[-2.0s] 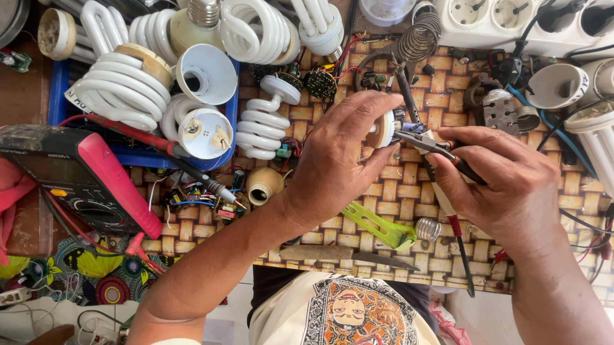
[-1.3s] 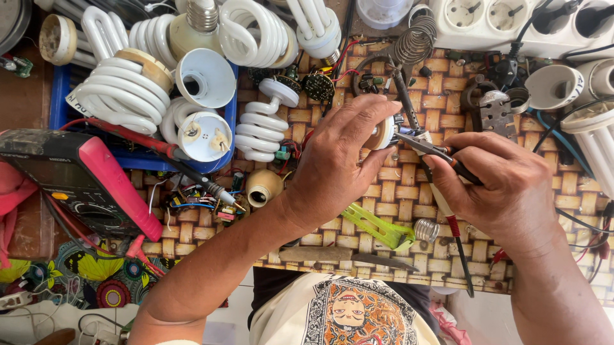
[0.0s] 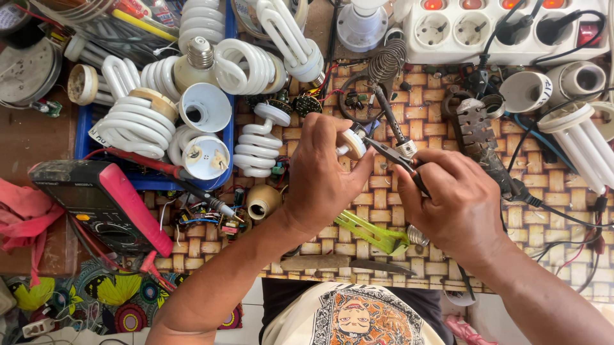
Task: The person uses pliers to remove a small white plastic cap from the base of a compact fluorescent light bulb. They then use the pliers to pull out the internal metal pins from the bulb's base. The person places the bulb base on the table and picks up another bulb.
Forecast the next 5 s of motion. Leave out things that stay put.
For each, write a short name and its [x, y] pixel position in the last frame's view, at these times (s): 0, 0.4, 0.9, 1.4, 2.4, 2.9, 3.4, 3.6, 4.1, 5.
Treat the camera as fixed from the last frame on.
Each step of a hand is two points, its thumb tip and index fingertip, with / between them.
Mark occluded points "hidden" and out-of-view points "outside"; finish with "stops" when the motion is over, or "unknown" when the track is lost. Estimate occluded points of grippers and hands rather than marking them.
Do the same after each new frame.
black-handled pliers: [396, 158] [402, 155] [402, 159] [408, 158] [415, 145] [406, 152] [409, 154] [409, 154] [411, 154] [414, 152]
small round circuit board with components: [362, 133] [367, 136] [363, 131] [368, 136] [372, 142] [372, 142] [372, 142] [373, 142] [373, 146] [371, 138]
left hand: [368, 149]/[345, 129] [377, 150]/[358, 130] [373, 149]/[352, 125] [374, 149]/[356, 124] [383, 157]/[358, 131] [381, 154]/[356, 131] [382, 156]/[358, 132] [381, 156]/[358, 131] [382, 157]/[361, 132] [379, 151]/[360, 124]
right hand: [399, 170]/[430, 193] [402, 164]/[430, 181] [406, 167]/[434, 184] [409, 168]/[434, 184] [416, 150]/[441, 171] [406, 159]/[414, 166] [407, 157]/[421, 167] [405, 159]/[429, 175] [440, 143]/[459, 164] [411, 155]/[422, 168]

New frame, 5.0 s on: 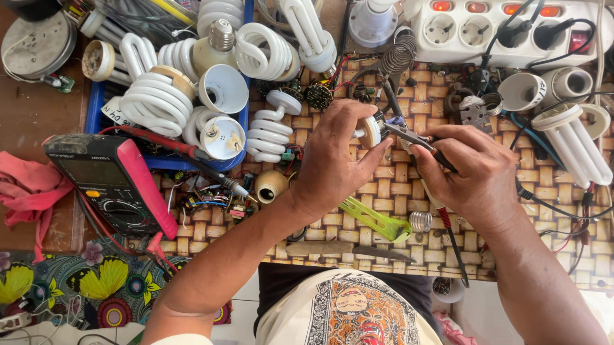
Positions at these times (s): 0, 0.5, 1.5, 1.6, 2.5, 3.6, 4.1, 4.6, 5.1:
small compact fluorescent bulb with round white cap: [369, 131] [366, 127] [373, 131] [373, 132] [376, 135] [376, 142] [362, 121] [375, 131] [375, 134]
black-handled pliers: [421, 143] [416, 144] [425, 140] [424, 140] [423, 147] [419, 156] [428, 150] [421, 150] [420, 150]
small round circuit board with components: [383, 127] [381, 121] [387, 128] [387, 127] [391, 131] [393, 134] [380, 118] [390, 128] [390, 131]
left hand: [389, 140]/[373, 112] [387, 136]/[375, 109] [389, 144]/[382, 112] [389, 143]/[382, 112] [388, 146]/[388, 114] [392, 147]/[391, 127] [381, 132]/[369, 101] [389, 144]/[389, 110] [388, 147]/[389, 114]
right hand: [418, 145]/[428, 158] [416, 149]/[439, 166] [425, 141]/[437, 152] [423, 142]/[434, 153] [419, 150]/[440, 164] [421, 160]/[424, 189] [429, 151]/[424, 178] [418, 154]/[404, 159] [418, 156]/[419, 179]

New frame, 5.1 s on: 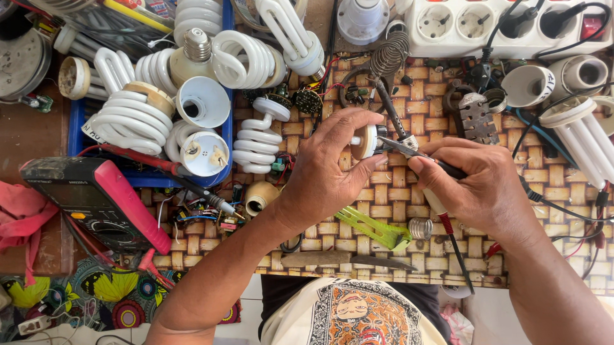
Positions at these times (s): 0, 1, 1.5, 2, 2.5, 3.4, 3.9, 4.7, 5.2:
small compact fluorescent bulb with round white cap: [366, 141] [367, 119] [377, 123] [366, 132] [359, 131] [363, 128] stops
black-handled pliers: [415, 155] [424, 116] [435, 120] [420, 128] [408, 138] [417, 135] [423, 130] [429, 132] [430, 125]
small round circuit board with components: [382, 138] [385, 120] [395, 123] [382, 121] [371, 117] [379, 122] stops
left hand: [380, 154]/[380, 120] [392, 133]/[381, 103] [406, 140]/[386, 109] [396, 137]/[362, 117] [381, 129]/[355, 114] [388, 138]/[367, 109] stops
right hand: [414, 162]/[416, 186] [418, 121]/[461, 141] [429, 123]/[465, 136] [413, 135]/[446, 144] [405, 142]/[435, 171] [414, 142]/[427, 175] [421, 138]/[452, 156] [427, 138]/[459, 155] [424, 134]/[451, 148]

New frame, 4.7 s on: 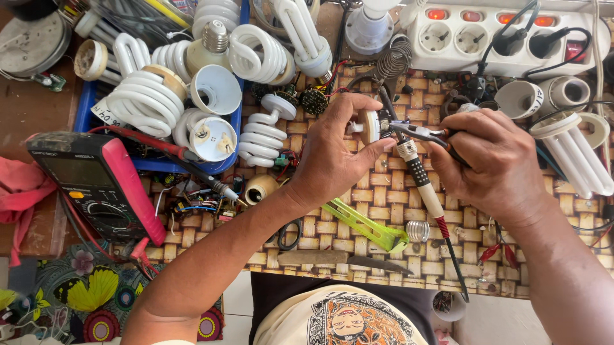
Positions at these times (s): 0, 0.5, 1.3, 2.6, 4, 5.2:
black-handled pliers: [429, 135] [430, 129] [428, 134] [419, 138] [430, 130] [440, 126]
right hand: [427, 140]/[457, 158] [424, 136]/[449, 152] [428, 140]/[449, 151] [416, 144]/[433, 149] [426, 135]/[448, 148] [438, 133]/[446, 147]

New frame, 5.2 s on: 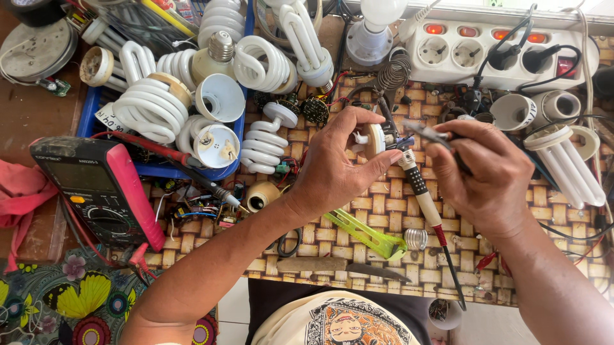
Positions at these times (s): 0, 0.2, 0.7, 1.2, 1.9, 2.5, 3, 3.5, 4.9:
black-handled pliers: [438, 138] [428, 139] [422, 147] [407, 169] [387, 200] [387, 200] [387, 200] [387, 200] [462, 166]
small round circuit board with components: [390, 137] [389, 138] [393, 142] [401, 137] [383, 130] [415, 142] [441, 152] [439, 169] [442, 185]
left hand: [397, 156]/[379, 123] [397, 156]/[377, 125] [399, 162]/[381, 130] [411, 161]/[393, 131] [389, 146]/[370, 116] [404, 168]/[389, 130] [378, 130]/[382, 118] [388, 144]/[387, 138] [359, 114]/[367, 122]
right hand: [436, 144]/[443, 158] [427, 142]/[438, 152] [418, 152]/[440, 170] [599, 100]/[563, 99] [387, 195]/[396, 184] [433, 157]/[435, 143] [456, 150]/[456, 138] [452, 162]/[455, 153] [464, 188]/[433, 162]

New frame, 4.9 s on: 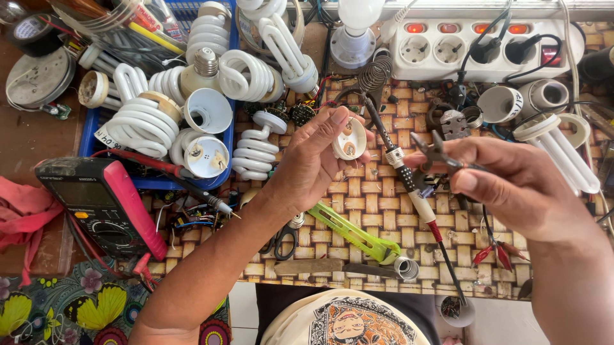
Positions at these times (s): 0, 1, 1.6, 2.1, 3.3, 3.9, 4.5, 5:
small compact fluorescent bulb with round white cap: [350, 140] [360, 151] [361, 152] [361, 153] [349, 162] [352, 173] stops
black-handled pliers: [446, 161] [398, 150] [397, 152] [397, 154] [394, 163] [398, 172] stops
left hand: [343, 117]/[353, 123] [355, 128]/[372, 128] [355, 127]/[373, 130] [358, 128]/[374, 130] [350, 122]/[368, 147] [361, 138]/[365, 154] stops
right hand: [448, 183]/[419, 158] [397, 161]/[413, 163] [396, 165]/[414, 170] [398, 168]/[424, 181] [393, 174]/[400, 175] [405, 176]/[412, 211] [412, 172]/[441, 201] [412, 167]/[439, 195]

